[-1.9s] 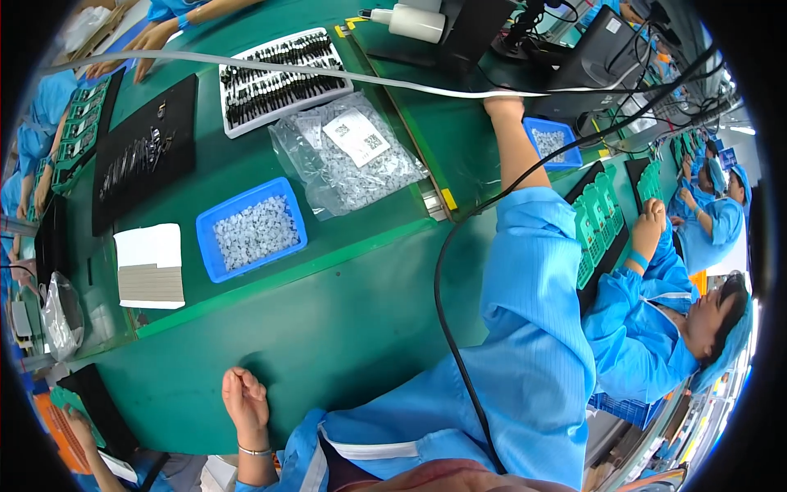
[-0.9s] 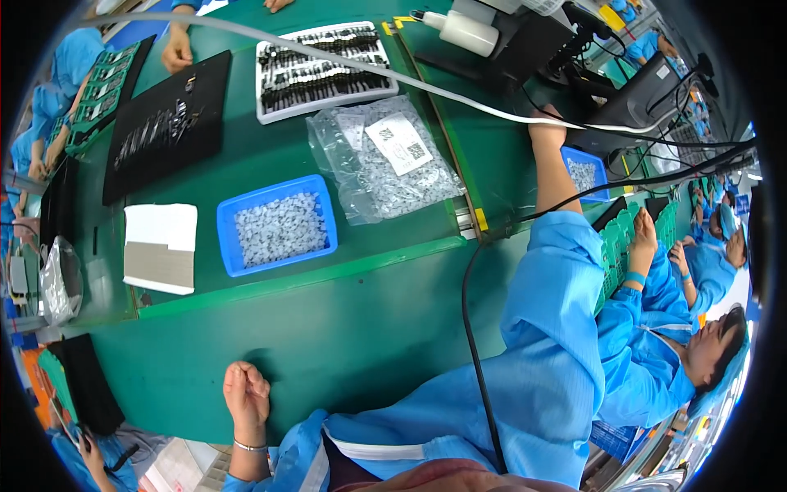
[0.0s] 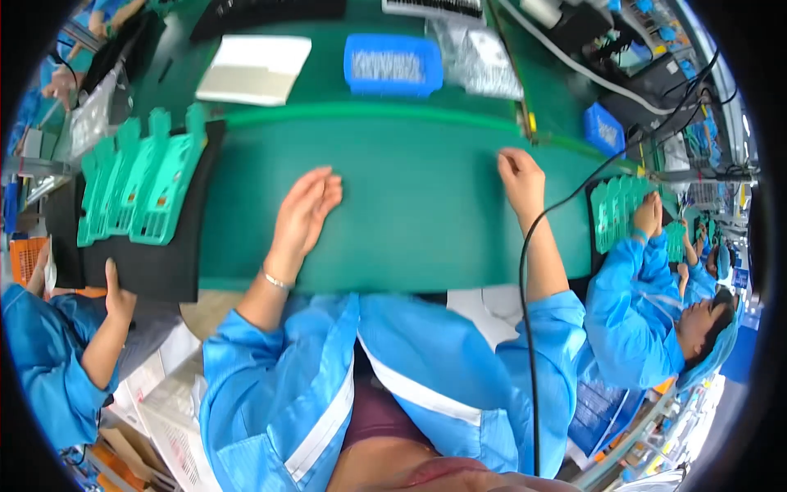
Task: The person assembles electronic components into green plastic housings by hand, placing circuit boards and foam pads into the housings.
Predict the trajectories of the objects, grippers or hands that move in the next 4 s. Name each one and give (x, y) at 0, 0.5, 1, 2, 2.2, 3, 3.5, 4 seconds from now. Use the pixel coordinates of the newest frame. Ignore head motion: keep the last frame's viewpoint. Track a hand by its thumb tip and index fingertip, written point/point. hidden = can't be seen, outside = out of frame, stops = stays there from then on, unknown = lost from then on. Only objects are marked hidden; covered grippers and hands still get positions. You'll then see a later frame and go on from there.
black foam tray with four green housings: (148, 209) (148, 209) (224, 214) (272, 226) stops
left hand: (318, 188)/(326, 173) (292, 244)/(312, 251) (129, 223)/(132, 213) (185, 228)/(193, 225) (164, 233)/(174, 226) (231, 239)/(244, 229) (233, 226)/(242, 223) (239, 226)/(251, 222)
right hand: (501, 156)/(502, 154) (482, 187)/(486, 181) (493, 183)/(496, 181) (374, 160)/(373, 160) (350, 167)/(355, 168) (337, 169)/(347, 170) (345, 192)/(331, 177) (275, 225)/(279, 216)

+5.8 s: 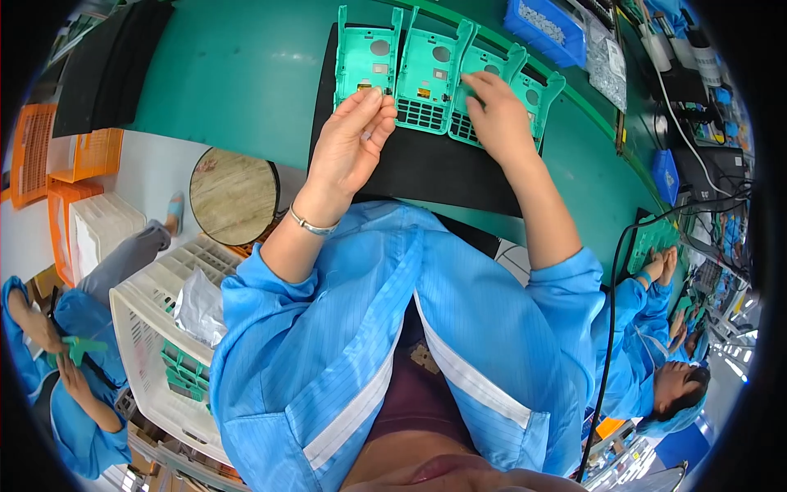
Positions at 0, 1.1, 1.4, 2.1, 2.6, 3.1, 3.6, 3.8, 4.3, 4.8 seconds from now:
handful of small grey plastic parts: (379, 95) (393, 97) (372, 131) (322, 131) (317, 89) (319, 89) hidden hidden hidden hidden
left hand: (369, 94)/(376, 93) (380, 97)/(392, 94) (366, 96)/(386, 85) (313, 95)/(330, 86) (306, 90)/(315, 87) (308, 93)/(319, 92) (309, 89)/(331, 86) stops
right hand: (471, 98)/(466, 78) (405, 103)/(404, 99) (427, 76)/(431, 79) (419, 65)/(428, 73) (431, 88)/(412, 67) (363, 94)/(360, 86) (360, 71)/(366, 71) (361, 60)/(368, 61) (370, 64)/(377, 63) (378, 84)/(360, 64)

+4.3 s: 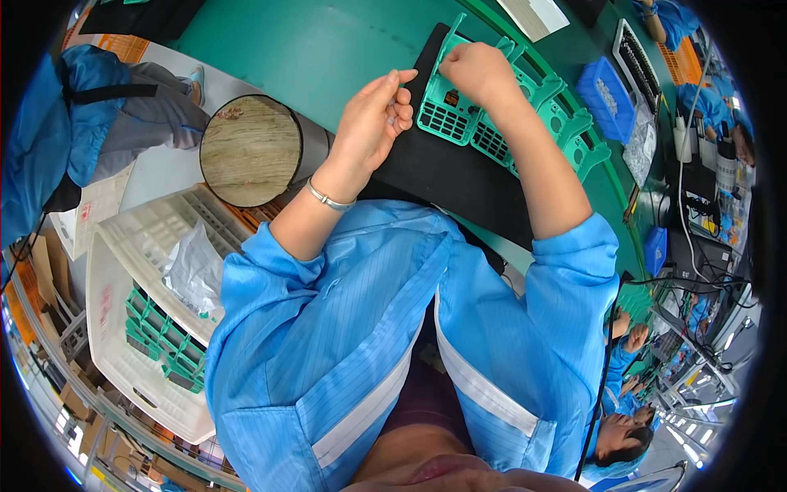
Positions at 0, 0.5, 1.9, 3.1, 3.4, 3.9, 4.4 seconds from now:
black foam tray with four green housings: (489, 148) (489, 148) (527, 169) (587, 250) (651, 332) stops
left hand: (392, 74)/(414, 76) (394, 71)/(412, 73) (406, 83)/(402, 69) (500, 110)/(506, 106) (489, 82)/(498, 81) (512, 99)/(525, 103) (491, 91)/(507, 98)
right hand: (450, 72)/(453, 72) (454, 94)/(444, 69) (490, 112)/(500, 93) (617, 286)/(631, 281) (594, 245)/(600, 233) (504, 153)/(503, 142) (517, 137)/(516, 128)

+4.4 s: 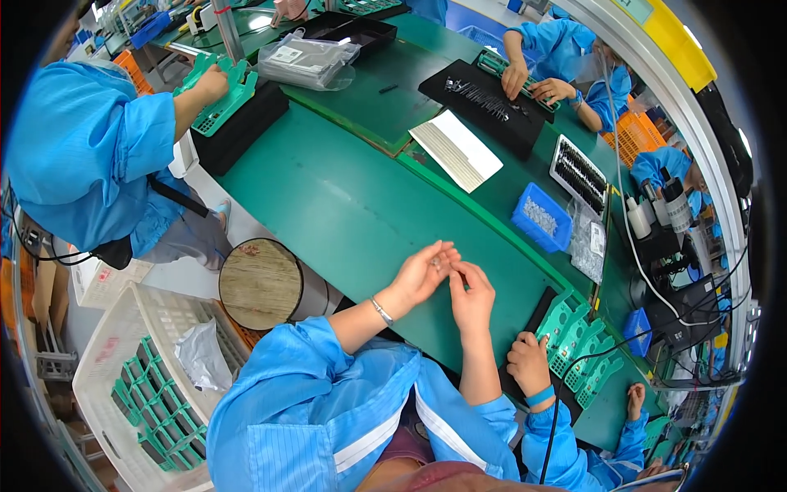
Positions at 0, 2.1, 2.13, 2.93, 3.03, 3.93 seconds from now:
black foam tray with four green housings: (231, 111) (231, 111) (231, 111) (231, 111) (231, 111) (315, 196)
handful of small grey plastic parts: (438, 262) (455, 239) (456, 239) (451, 253) (449, 262) hidden
left hand: (436, 242)/(451, 245) (450, 236)/(455, 234) (450, 236)/(455, 234) (443, 250)/(448, 249) (441, 260)/(448, 261) (445, 327)/(453, 329)
right hand: (454, 273)/(454, 267) (455, 284)/(454, 273) (455, 284)/(454, 273) (456, 283)/(454, 273) (456, 282)/(454, 272) (415, 234)/(409, 216)

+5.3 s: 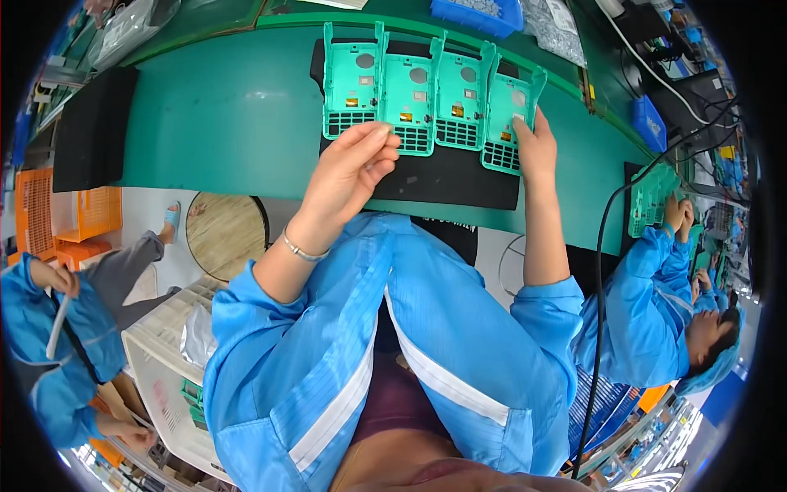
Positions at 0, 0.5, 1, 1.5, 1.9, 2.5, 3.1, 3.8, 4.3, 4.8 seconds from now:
handful of small grey plastic parts: (389, 128) (425, 132) (444, 138) (420, 131) (409, 128) (399, 140) (405, 129) (382, 117) (371, 119) (358, 109)
left hand: (373, 133)/(385, 128) (412, 132)/(421, 131) (436, 143)/(444, 138) (409, 132)/(423, 128) (397, 128)/(410, 130) (391, 111)/(415, 112) (389, 108)/(419, 104) (372, 122)/(390, 117) (359, 123)/(369, 119) (350, 113)/(360, 110)
right hand: (518, 121)/(526, 104) (445, 146)/(440, 140) (485, 134)/(482, 133) (495, 114)/(496, 115) (494, 114)/(495, 112) (504, 131)/(494, 115) (415, 158)/(420, 154) (451, 89)/(456, 91) (451, 85)/(454, 83) (464, 109)/(448, 91)

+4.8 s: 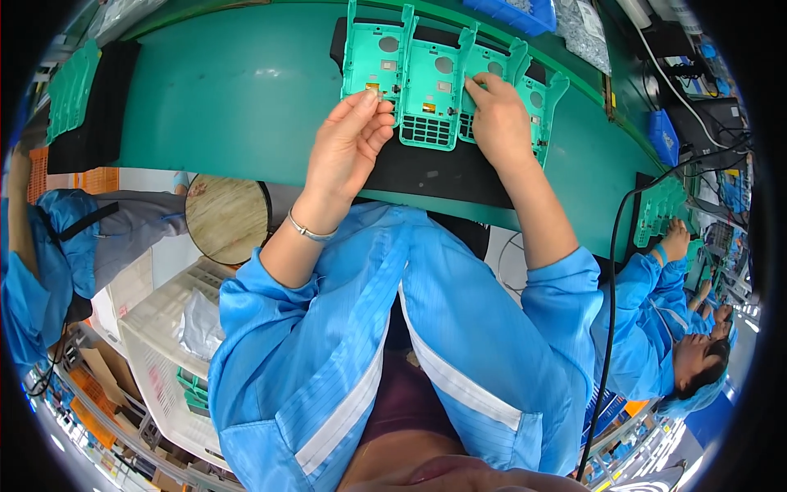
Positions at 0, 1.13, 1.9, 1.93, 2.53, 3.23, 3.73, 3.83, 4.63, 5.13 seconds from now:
handful of small grey plastic parts: (374, 95) (394, 109) (373, 101) (374, 102) (354, 103) (332, 105) (323, 93) (325, 96) (314, 99) (324, 100)
left hand: (365, 98)/(376, 95) (379, 110)/(387, 105) (360, 106)/(373, 102) (360, 106)/(373, 102) (352, 112)/(371, 95) (319, 107)/(331, 99) (312, 102)/(323, 95) (315, 103)/(324, 96) (302, 106)/(312, 99) (312, 106)/(322, 98)
right hand: (484, 102)/(468, 82) (411, 110)/(409, 105) (402, 114)/(401, 107) (400, 114)/(399, 106) (422, 84)/(431, 88) (423, 80)/(425, 79) (433, 101)/(415, 82) (433, 99)/(416, 79) (358, 105)/(351, 96) (334, 101)/(335, 97)

